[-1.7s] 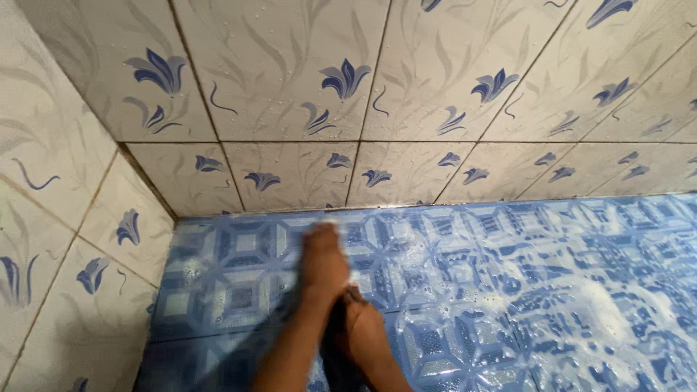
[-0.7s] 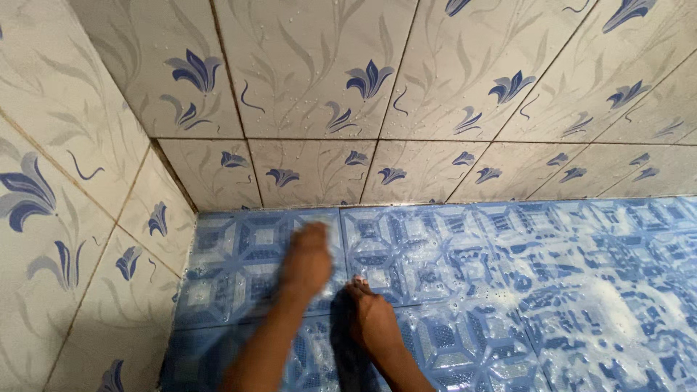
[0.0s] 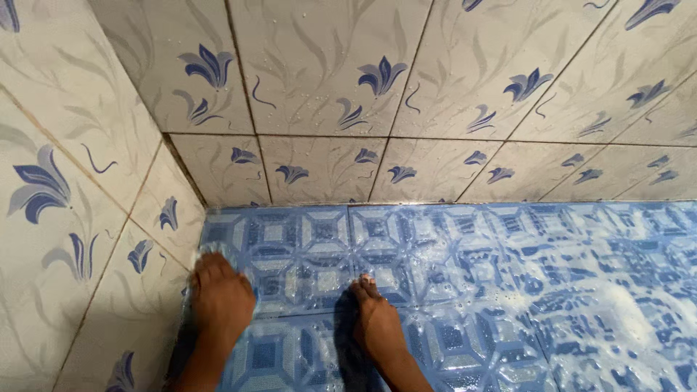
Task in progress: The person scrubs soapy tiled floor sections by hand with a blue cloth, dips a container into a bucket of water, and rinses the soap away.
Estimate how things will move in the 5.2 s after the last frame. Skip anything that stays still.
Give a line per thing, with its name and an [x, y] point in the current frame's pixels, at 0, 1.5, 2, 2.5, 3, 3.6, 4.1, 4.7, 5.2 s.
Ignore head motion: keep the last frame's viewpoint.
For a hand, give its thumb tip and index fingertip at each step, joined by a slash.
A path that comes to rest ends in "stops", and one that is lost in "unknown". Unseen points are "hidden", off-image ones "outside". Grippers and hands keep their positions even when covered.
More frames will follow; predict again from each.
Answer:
blue scrubbing cloth: [211, 257] [275, 214] [259, 212] [290, 214] [224, 219] [225, 240] [232, 246] [265, 290] [271, 260]
left hand: [240, 270]/[214, 247] [289, 237]/[281, 222] [271, 235]/[260, 214] [299, 233]/[289, 210] [234, 236]/[220, 213] [236, 240]/[221, 215] [238, 241]/[226, 216] [261, 263]/[229, 246] [265, 240]/[242, 214]
right hand: [368, 313]/[356, 284] [360, 310]/[351, 274] [358, 307]/[350, 273] [359, 307]/[351, 273] [357, 308]/[348, 273] [357, 312]/[348, 274] [357, 310]/[346, 275] [354, 313]/[345, 276] [348, 315]/[347, 276]

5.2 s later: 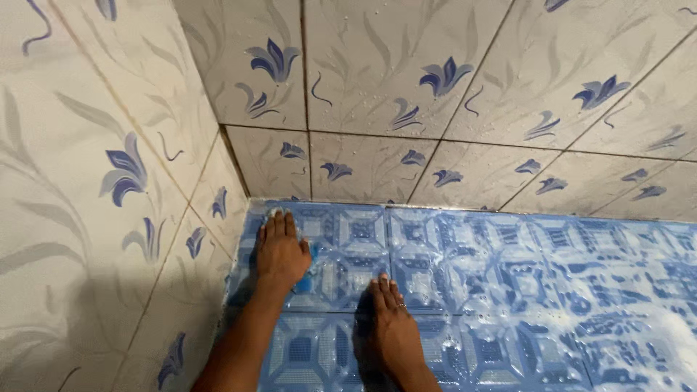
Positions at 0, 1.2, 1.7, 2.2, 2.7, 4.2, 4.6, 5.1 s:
blue scrubbing cloth: [302, 257] [287, 267] [287, 264] [281, 263] [276, 263] [301, 266] [349, 249] [352, 246]
left hand: [298, 236]/[277, 209] [300, 240]/[279, 210] [295, 233]/[276, 205] [284, 230]/[267, 203] [276, 230]/[260, 203] [316, 230]/[291, 200] [354, 244]/[339, 209] [353, 237]/[343, 209]
right hand: [376, 319]/[377, 279] [365, 303]/[370, 270] [363, 306]/[369, 271] [361, 307]/[366, 270] [366, 310]/[366, 269] [365, 311]/[365, 274] stops

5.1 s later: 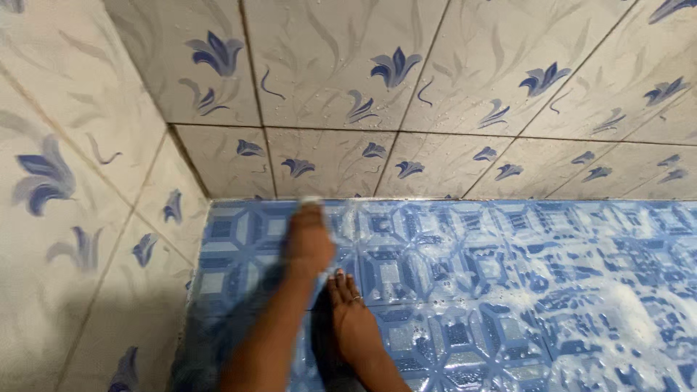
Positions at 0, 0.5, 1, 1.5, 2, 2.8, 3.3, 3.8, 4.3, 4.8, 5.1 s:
blue scrubbing cloth: [323, 246] [343, 273] [406, 250] [254, 280] [276, 270] [272, 272] [323, 233] [247, 275] [260, 283] [259, 320] [253, 278]
left hand: [324, 237]/[312, 209] [343, 240]/[336, 208] [404, 243]/[398, 207] [256, 238]/[247, 217] [276, 235]/[272, 211] [271, 233]/[265, 217] [326, 234]/[317, 204] [253, 243]/[231, 211] [256, 264]/[227, 234] [257, 281]/[230, 251] [253, 247]/[231, 217]
right hand: [340, 310]/[332, 276] [336, 328]/[332, 293] [347, 328]/[351, 317] [355, 325]/[343, 293] [358, 319]/[341, 291] [351, 317]/[338, 289] [356, 319]/[340, 289] [352, 316]/[339, 287] [357, 322]/[342, 285] [346, 315]/[334, 280] [308, 297]/[312, 261]

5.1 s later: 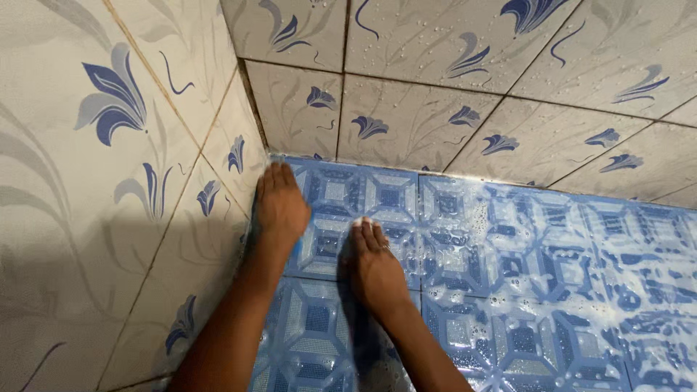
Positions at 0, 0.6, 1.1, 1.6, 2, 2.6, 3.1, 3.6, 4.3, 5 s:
blue scrubbing cloth: [297, 231] [302, 249] [289, 279] [372, 284] [352, 299] [322, 276] [328, 298] [316, 305] [322, 268] [317, 251]
left hand: [300, 198]/[281, 164] [297, 223]/[276, 191] [286, 254]/[271, 218] [351, 279]/[353, 245] [270, 291]/[271, 259] [253, 286]/[247, 243] [305, 273]/[303, 242] [377, 210]/[376, 188] [347, 63]/outside outside
right hand: [352, 260]/[361, 224] [346, 257]/[359, 222] [369, 273]/[357, 233] [377, 293]/[372, 266] [300, 297]/[314, 260] [263, 289]/[258, 252] [258, 283]/[269, 262] [257, 289]/[256, 256] [268, 264]/[267, 235] [264, 239]/[269, 210]

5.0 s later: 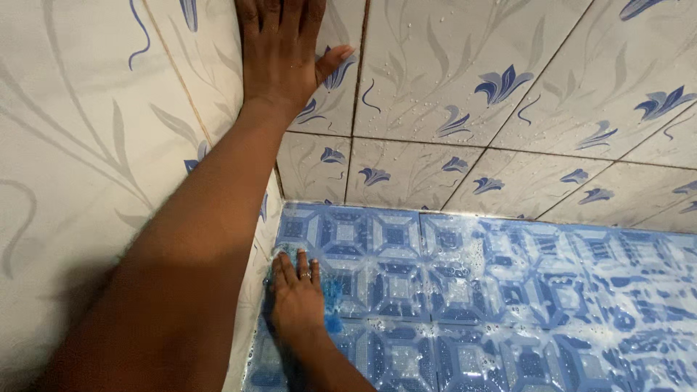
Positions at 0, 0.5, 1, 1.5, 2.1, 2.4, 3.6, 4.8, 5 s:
blue scrubbing cloth: [325, 296] [326, 296] [325, 293] [323, 298] [324, 291] [316, 341] [326, 294] [335, 282] [349, 306]
left hand: [345, 50]/outside [344, 87]/[318, 18] [342, 101]/[318, 30] [340, 103]/[320, 33] [338, 111]/[321, 44] [338, 111]/[322, 43] [343, 113]/[321, 50] [340, 117]/[325, 61] [338, 120]/[324, 63]
right hand: [274, 287]/[278, 259] [280, 294]/[279, 264] [278, 294]/[277, 261] [277, 299]/[275, 265] [278, 296]/[275, 262] [265, 323]/[263, 297] [275, 306]/[272, 263] [296, 292]/[286, 255] [303, 327]/[286, 296]

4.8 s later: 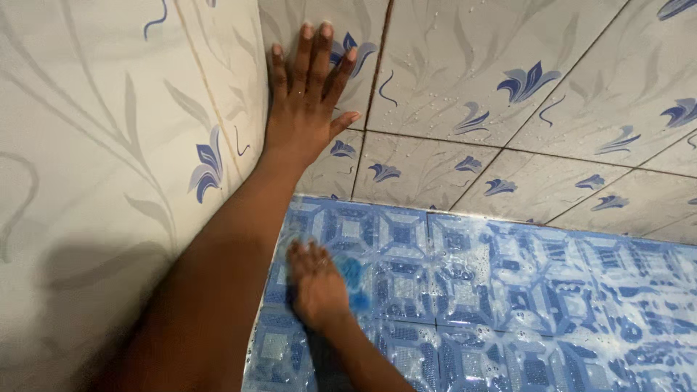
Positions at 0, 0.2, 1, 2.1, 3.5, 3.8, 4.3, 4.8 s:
blue scrubbing cloth: [344, 278] [359, 302] [350, 323] [408, 368] [414, 321] [434, 312] [429, 305] [427, 302]
left hand: [358, 114]/[349, 57] [356, 117]/[347, 59] [359, 125]/[350, 66] [346, 207]/[360, 189] [338, 204]/[337, 201] [340, 210]/[342, 205] [345, 209]/[350, 203] [347, 210]/[351, 205]
right hand: [305, 286]/[297, 249] [313, 321]/[297, 290] [299, 329]/[287, 305] [358, 342]/[360, 309] [365, 299]/[364, 271] [374, 279]/[381, 263] [378, 278]/[369, 273] [365, 280]/[369, 268]

